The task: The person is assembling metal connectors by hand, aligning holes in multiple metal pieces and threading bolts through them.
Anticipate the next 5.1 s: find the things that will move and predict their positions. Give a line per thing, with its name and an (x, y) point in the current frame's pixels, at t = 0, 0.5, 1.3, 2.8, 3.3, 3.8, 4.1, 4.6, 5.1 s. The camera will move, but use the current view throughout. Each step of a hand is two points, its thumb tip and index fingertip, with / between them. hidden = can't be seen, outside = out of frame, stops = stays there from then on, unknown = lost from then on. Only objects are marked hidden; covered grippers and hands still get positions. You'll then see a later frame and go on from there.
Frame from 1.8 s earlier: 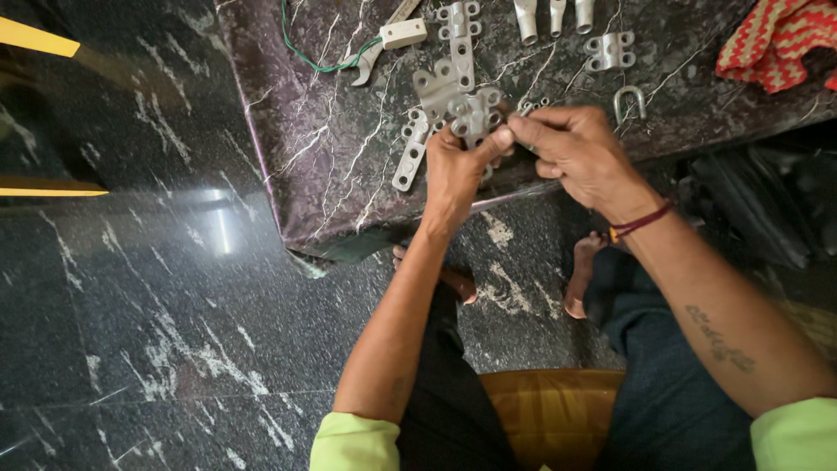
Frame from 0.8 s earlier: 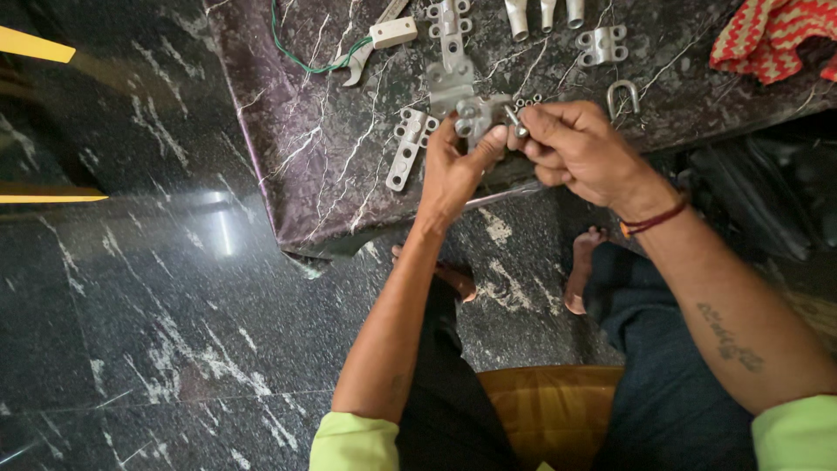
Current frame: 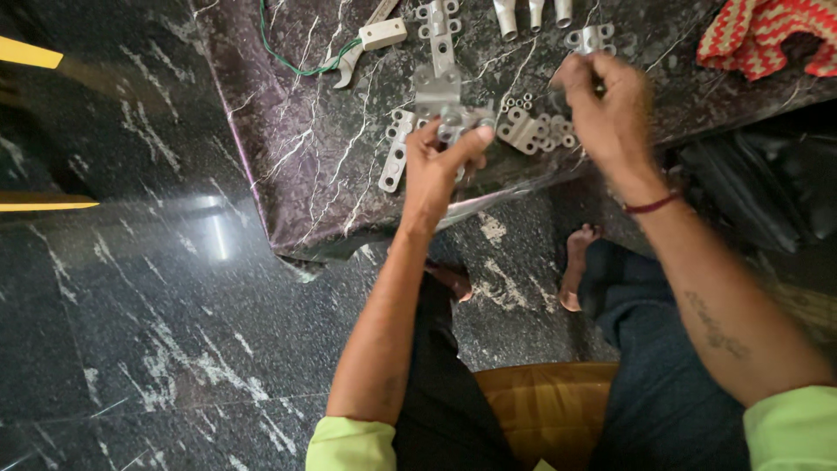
metal connector assembly: (452, 115) (458, 114) (461, 114) (461, 121) (467, 121) (467, 120) (466, 120) (473, 121) (472, 123)
metal clamp plate with holes: (523, 131) (517, 134) (520, 98) (522, 114) (525, 117) (525, 117) (522, 119) stops
short steel bolt: (487, 124) (491, 127) (493, 131) (497, 133) (501, 135) (502, 134) (499, 135) (506, 139) (504, 140)
left hand: (487, 136)/(483, 128) (492, 142)/(488, 126) (493, 145)/(487, 133) (493, 148)/(493, 132) (496, 149)/(498, 137) stops
right hand: (563, 79)/(556, 86) (525, 151)/(534, 118) (524, 113)/(529, 113) (526, 109)/(519, 101) (522, 124)/(522, 112) (528, 123)/(516, 121) (532, 121)/(518, 121) (537, 119)/(518, 126) (534, 135)/(528, 122)

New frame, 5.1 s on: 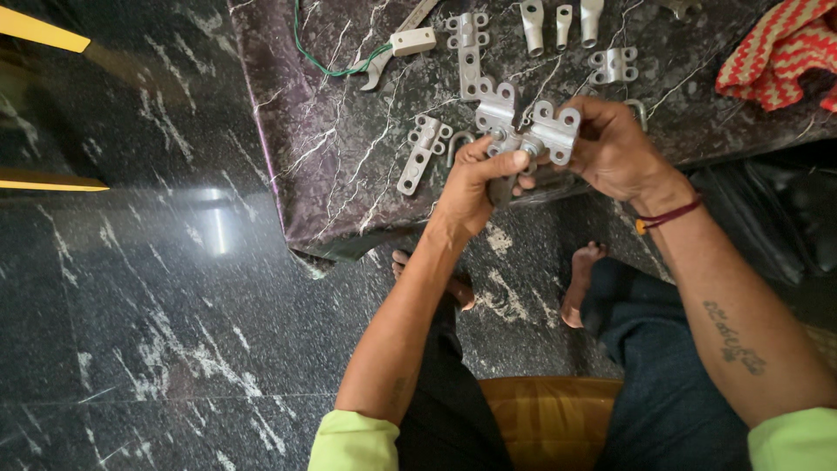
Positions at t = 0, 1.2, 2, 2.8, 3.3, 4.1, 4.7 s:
right hand: (557, 145)/(553, 132) (552, 137)/(538, 137) (554, 141)/(547, 126) (552, 134)/(538, 140) stops

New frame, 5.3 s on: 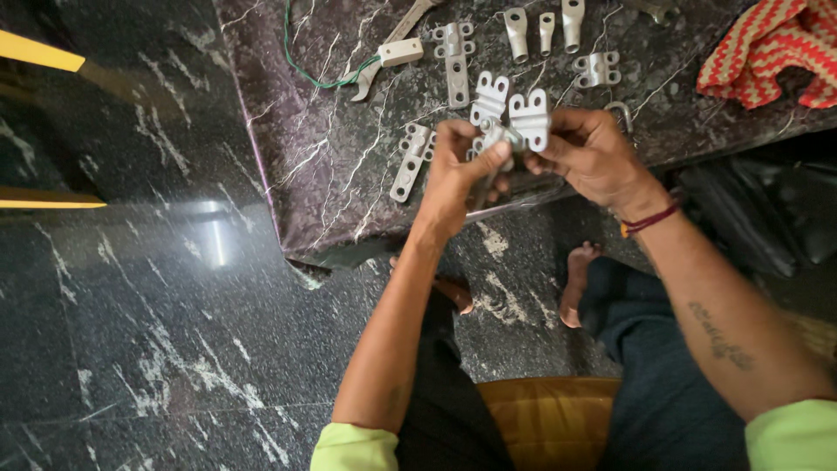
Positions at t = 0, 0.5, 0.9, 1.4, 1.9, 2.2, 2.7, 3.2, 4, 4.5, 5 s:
metal connector assembly: (488, 123) (502, 116) (506, 120) (507, 119) (505, 119) (503, 120) (509, 122) (502, 115) (510, 121) stops
metal clamp plate with holes: (528, 120) (520, 103) (523, 96) (528, 100) (524, 103) (523, 103) (527, 106) (525, 104) (531, 108) (536, 110) (535, 102)
short steel bolt: (507, 137) (508, 133) (509, 130) (510, 126) (508, 126) (506, 125) (507, 128) (498, 122) (507, 127) stops
left hand: (501, 147)/(475, 132) (494, 140)/(499, 117) (491, 130)/(499, 102) (512, 139)/(504, 105) (502, 138)/(496, 111) (501, 137)/(495, 115) (505, 140)/(499, 116) (497, 135)/(490, 115) (506, 144)/(500, 114) (502, 139)/(511, 128) (509, 144)/(513, 123)
right hand: (542, 145)/(528, 136) (525, 134)/(529, 131) (520, 133)/(527, 129) (520, 135)/(527, 123) (519, 135)/(523, 119) (517, 135)/(523, 118) (542, 121)/(551, 124) (554, 134)/(537, 118) (533, 126)/(544, 139) (544, 122)/(549, 115) (521, 140)/(530, 123)

